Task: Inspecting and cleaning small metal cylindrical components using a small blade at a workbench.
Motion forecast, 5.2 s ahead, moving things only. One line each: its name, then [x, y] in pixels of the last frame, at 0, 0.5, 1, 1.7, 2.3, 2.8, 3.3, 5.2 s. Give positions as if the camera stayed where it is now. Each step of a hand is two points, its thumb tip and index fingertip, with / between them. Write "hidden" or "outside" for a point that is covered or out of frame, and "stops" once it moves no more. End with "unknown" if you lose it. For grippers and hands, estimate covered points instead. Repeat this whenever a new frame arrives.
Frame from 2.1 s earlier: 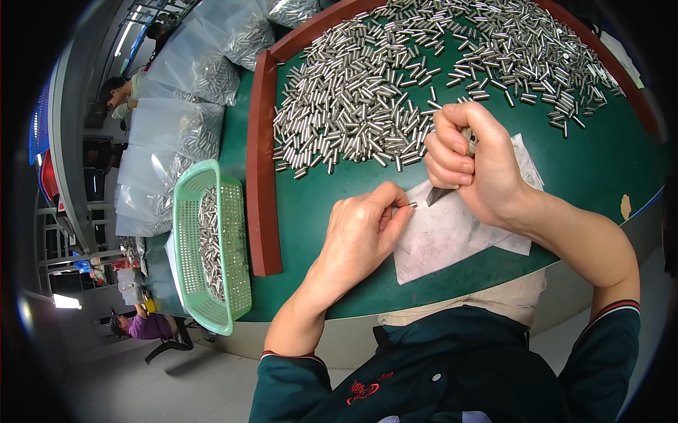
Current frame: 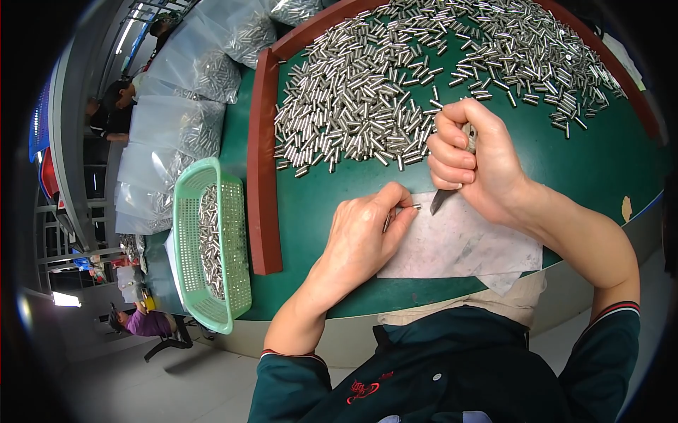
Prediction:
left hand: [406, 212]/[399, 209] [407, 214]/[399, 208] [407, 214]/[399, 208] [407, 214]/[400, 208] [407, 212]/[399, 209] [408, 213]/[400, 208] [410, 213]/[402, 209] [374, 171]/[373, 168]

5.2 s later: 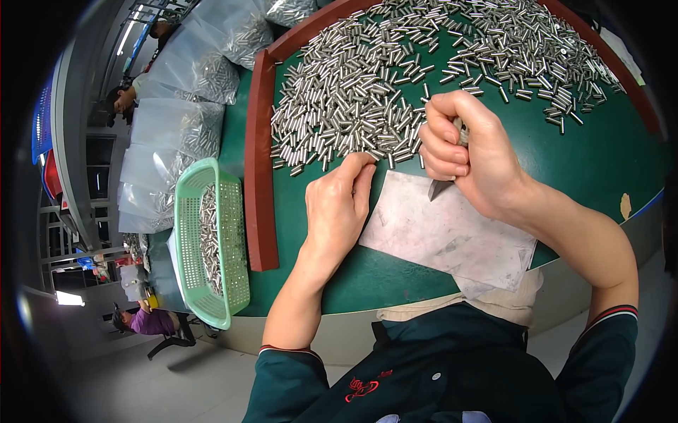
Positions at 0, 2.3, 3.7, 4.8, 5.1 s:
left hand: [367, 169]/[365, 166] [367, 169]/[383, 170] [349, 162]/[363, 178] [174, 234]/[186, 229] [170, 253]/[166, 250]

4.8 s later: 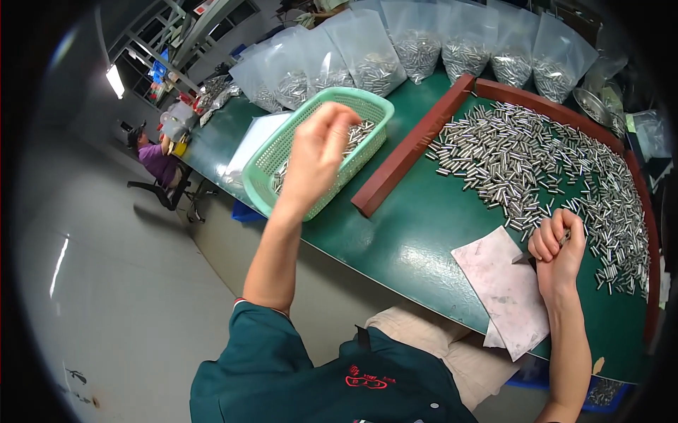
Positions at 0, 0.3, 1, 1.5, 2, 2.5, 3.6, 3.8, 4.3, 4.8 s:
small metal cylinder: hidden hidden hidden hidden hidden hidden [521, 225] [520, 225] [510, 256] [510, 257]
left hand: [344, 121]/[352, 128] [292, 128]/[283, 123] [462, 280]/[471, 262] [471, 262]/[474, 250] [513, 239]/[515, 236] [516, 237]/[519, 231] [518, 228]/[524, 229] [517, 229]/[523, 230] [503, 254]/[504, 249] [503, 257]/[501, 250]
right hand: [564, 211]/[559, 237] [564, 211]/[561, 238] [555, 210]/[553, 239] [574, 193]/[563, 225] [569, 214]/[557, 243] [570, 211]/[557, 240] [576, 208]/[565, 236] [575, 208]/[564, 237] [585, 218]/[570, 253] [577, 222]/[562, 255]

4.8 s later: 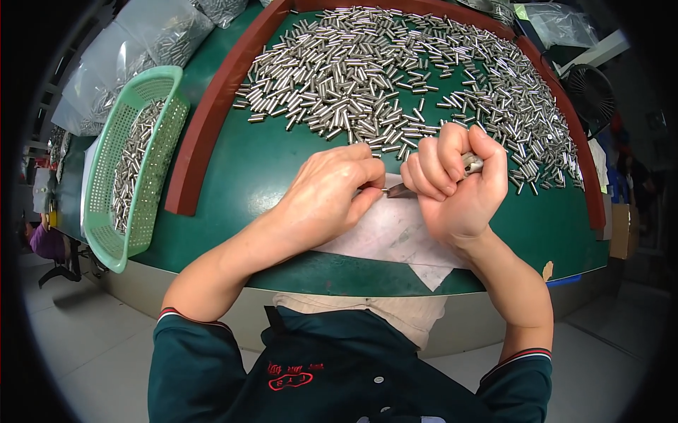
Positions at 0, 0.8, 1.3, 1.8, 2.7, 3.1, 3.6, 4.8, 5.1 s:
small metal cylinder: [382, 190] [384, 191] [387, 165] hidden hidden hidden hidden hidden hidden
small metal cylinder: hidden hidden hidden hidden [371, 133] hidden hidden [374, 189] [375, 188]
left hand: [372, 193]/[366, 186] [371, 192]/[369, 186] [382, 171]/[376, 168] [353, 118]/[345, 141] [376, 138]/[380, 133] [381, 176]/[368, 162] [365, 189]/[349, 175] [364, 194]/[351, 188] [368, 192]/[355, 185]

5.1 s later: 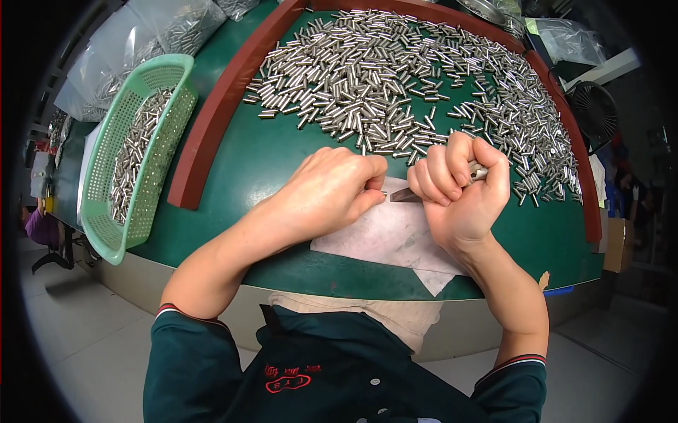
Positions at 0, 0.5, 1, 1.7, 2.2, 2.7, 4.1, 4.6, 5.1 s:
small metal cylinder: [383, 194] [383, 194] [384, 192] [384, 191] [384, 190] [384, 191] [389, 187] [398, 164] [393, 176]
left hand: [377, 197]/[364, 189] [376, 197]/[364, 188] [378, 197]/[366, 187] [379, 198]/[367, 187] [378, 197]/[368, 187] [375, 196]/[367, 186] [379, 192]/[369, 185] [393, 163]/[391, 169] [390, 167]/[402, 170]

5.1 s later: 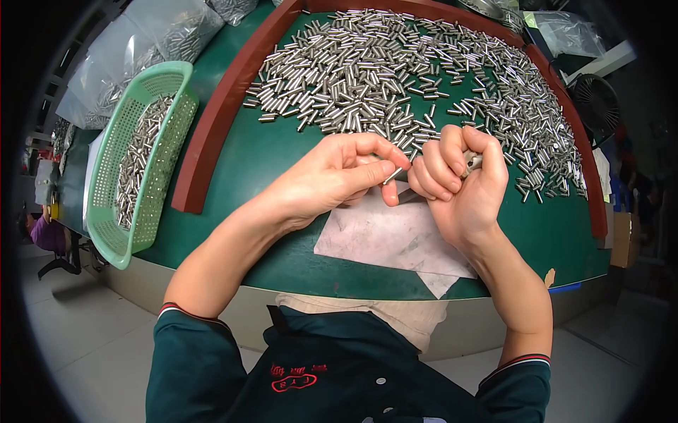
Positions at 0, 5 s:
left hand: [390, 167]/[403, 169] [380, 144]/[391, 154]

